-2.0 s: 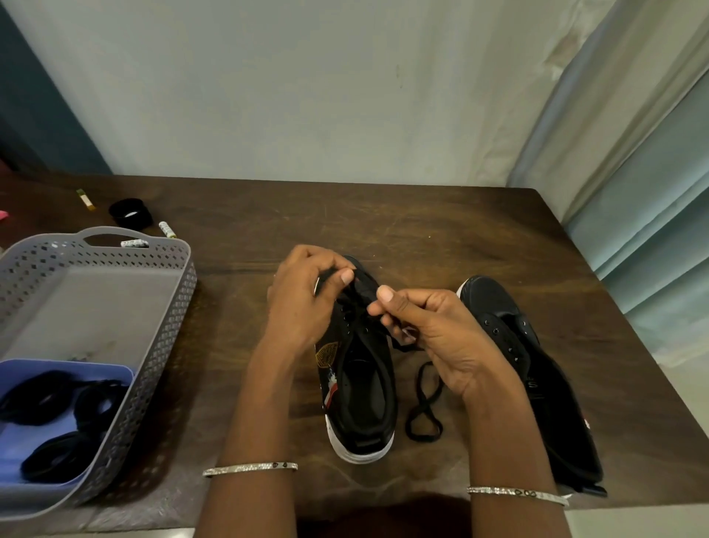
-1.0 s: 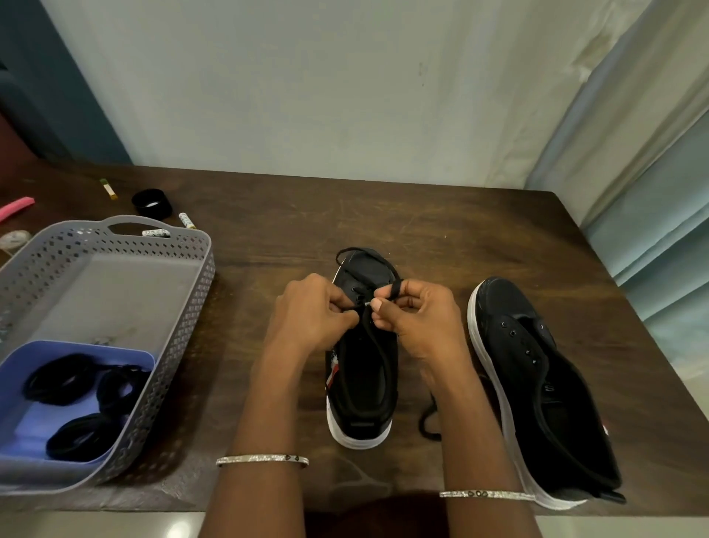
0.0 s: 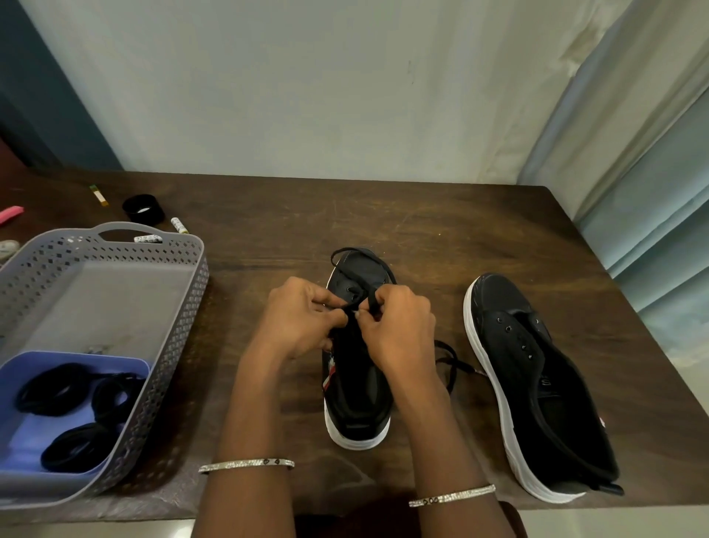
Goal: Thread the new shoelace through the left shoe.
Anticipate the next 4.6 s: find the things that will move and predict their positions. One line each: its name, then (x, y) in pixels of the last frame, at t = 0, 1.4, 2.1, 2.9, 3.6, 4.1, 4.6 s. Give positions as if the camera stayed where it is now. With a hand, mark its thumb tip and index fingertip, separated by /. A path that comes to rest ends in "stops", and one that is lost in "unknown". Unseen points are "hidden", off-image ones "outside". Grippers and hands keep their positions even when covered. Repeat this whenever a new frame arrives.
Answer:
black shoelace: (368, 291) (368, 290) (357, 289) (357, 289) (351, 297) (351, 299) (352, 304)
left hand: (340, 320)/(347, 311) (340, 305)/(343, 315) (342, 304)/(344, 311) (338, 309)/(341, 316) (337, 313)/(339, 319) (324, 295)/(334, 306) (295, 296)/(300, 312)
right hand: (363, 301)/(368, 312) (352, 318)/(363, 305) (352, 326)/(362, 312) (349, 326)/(359, 308) (370, 332)/(360, 302) (365, 314)/(366, 304) (398, 308)/(386, 302)

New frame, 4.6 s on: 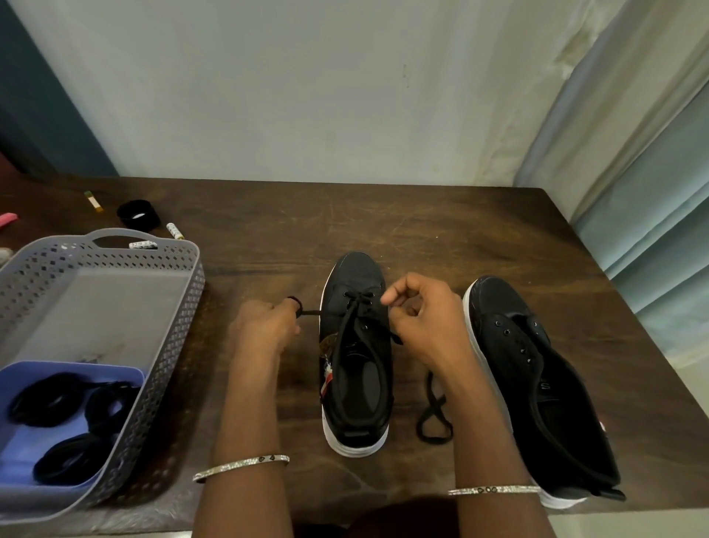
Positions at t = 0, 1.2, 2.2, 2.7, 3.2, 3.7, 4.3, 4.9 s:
left hand: (292, 302)/(297, 318) (333, 302)/(339, 316) (318, 295)/(327, 316) (338, 315)/(346, 310) (331, 311)/(344, 321) (339, 299)/(344, 324) (345, 317)/(348, 325) (339, 316)/(341, 332)
right hand: (396, 313)/(384, 307) (352, 345)/(369, 298) (361, 309)/(360, 309) (385, 303)/(374, 299) (348, 328)/(361, 314) (363, 325)/(373, 328) (389, 315)/(386, 325) (389, 310)/(393, 318)

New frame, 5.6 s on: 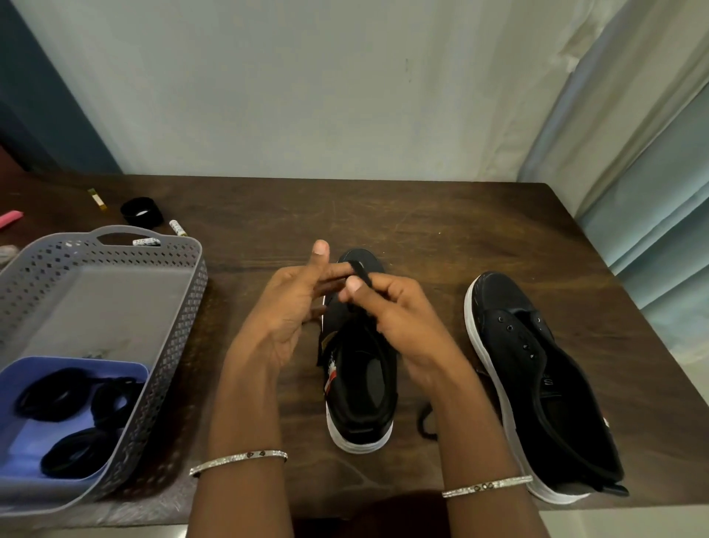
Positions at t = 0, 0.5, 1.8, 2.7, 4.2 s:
black shoelace: (361, 277) (393, 288) (383, 283) (359, 292) (382, 312)
left hand: (328, 247)/(357, 272) (324, 299)/(324, 283) (330, 288)/(344, 241) (352, 286)/(360, 275) (375, 313)/(373, 311)
right hand: (347, 280)/(338, 301) (508, 244)/(491, 260) (398, 288)/(381, 271) (369, 289)/(382, 291) (384, 317)/(385, 314)

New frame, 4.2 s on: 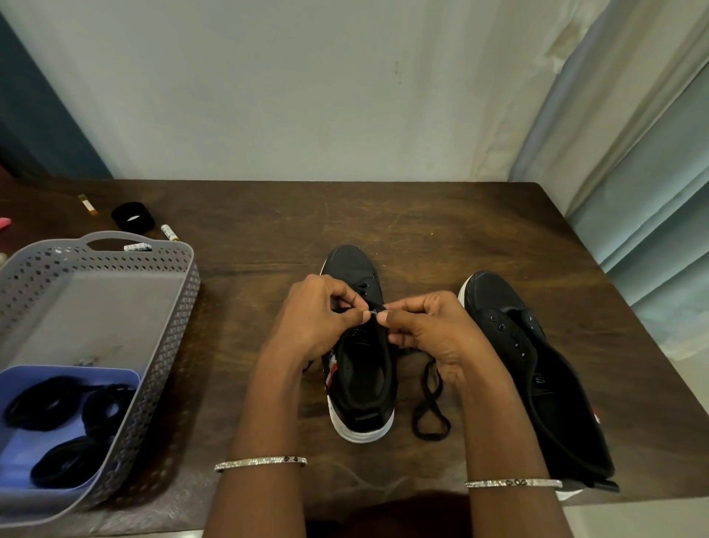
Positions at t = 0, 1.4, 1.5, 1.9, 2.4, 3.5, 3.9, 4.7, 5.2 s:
black shoelace: (374, 314) (382, 309) (384, 307) (393, 314) (368, 303) (372, 307) (389, 317) (373, 304) (386, 312)
left hand: (368, 315)/(365, 312) (395, 334)/(375, 285) (392, 332)/(374, 294) (382, 329)/(373, 288) (373, 331)/(352, 281) (364, 313)/(366, 291) (362, 320)/(363, 304) (363, 296)/(362, 300) (388, 325)/(381, 297)
right hand: (377, 318)/(378, 315) (393, 305)/(385, 313) (399, 299)/(388, 306) (413, 270)/(409, 275) (375, 313)/(377, 320) (375, 317)/(373, 309) (385, 314)/(382, 319) (375, 299)/(375, 309) (396, 305)/(386, 314)

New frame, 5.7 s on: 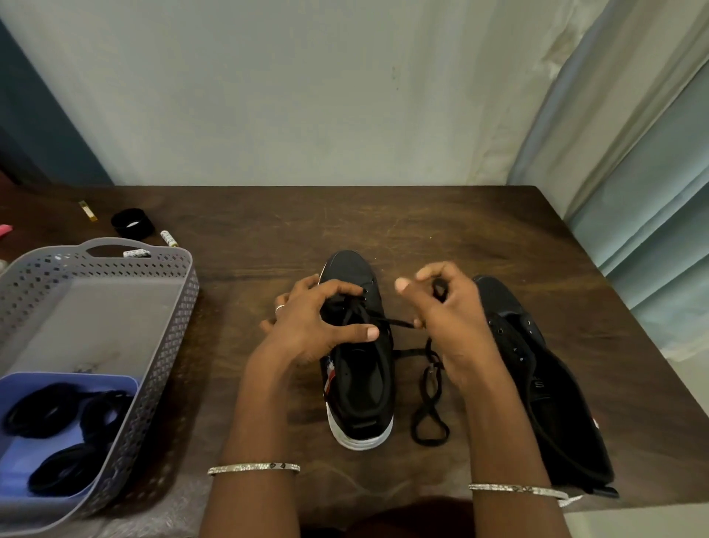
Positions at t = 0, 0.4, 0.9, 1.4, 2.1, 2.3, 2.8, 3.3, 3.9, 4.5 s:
black shoelace: (397, 323) (377, 313) (367, 311) (416, 331) (406, 346) (405, 348) (414, 372) (410, 351) (409, 361) (407, 347)
left hand: (379, 332)/(364, 289) (370, 335)/(294, 264) (372, 336)/(289, 276) (372, 336)/(295, 280) (369, 337)/(320, 276) (362, 333)/(338, 276) (373, 327)/(372, 290) (358, 333)/(366, 304) (376, 325)/(372, 299) (322, 299)/(336, 286)
right hand: (400, 277)/(412, 280) (381, 304)/(378, 312) (371, 320)/(374, 323) (407, 283)/(416, 297) (384, 306)/(380, 315) (391, 312)/(387, 313) (374, 316)/(376, 317) (391, 304)/(387, 311) (380, 310)/(376, 315) (401, 318)/(399, 351)

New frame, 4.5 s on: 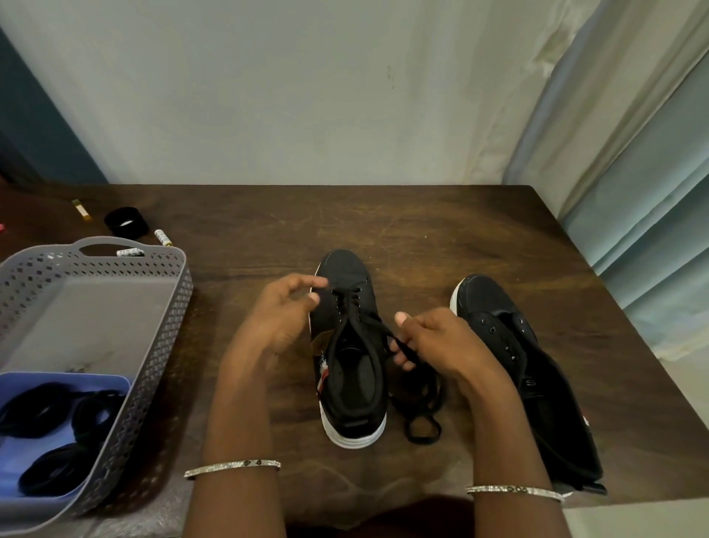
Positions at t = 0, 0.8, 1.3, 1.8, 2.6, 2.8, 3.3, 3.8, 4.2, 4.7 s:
black shoelace: (401, 346) (396, 351) (399, 354) (415, 338) (426, 265) (390, 309) (380, 263) (376, 270) (368, 286) (357, 294)
left hand: (316, 298)/(330, 285) (357, 296)/(356, 285) (370, 323)/(366, 295) (352, 280)/(367, 271) (342, 275)/(361, 257) (388, 291)/(400, 259) (284, 274)/(289, 270) (278, 278)/(283, 278) (321, 281)/(306, 287) (339, 329)/(338, 326)
right hand: (395, 317)/(393, 350) (388, 304)/(381, 299) (383, 292)/(379, 313) (404, 270)/(395, 301) (460, 248)/(442, 277) (395, 271)/(389, 306) (473, 250)/(460, 274) (483, 244)/(459, 245) (420, 260)/(417, 256) (356, 305)/(356, 300)

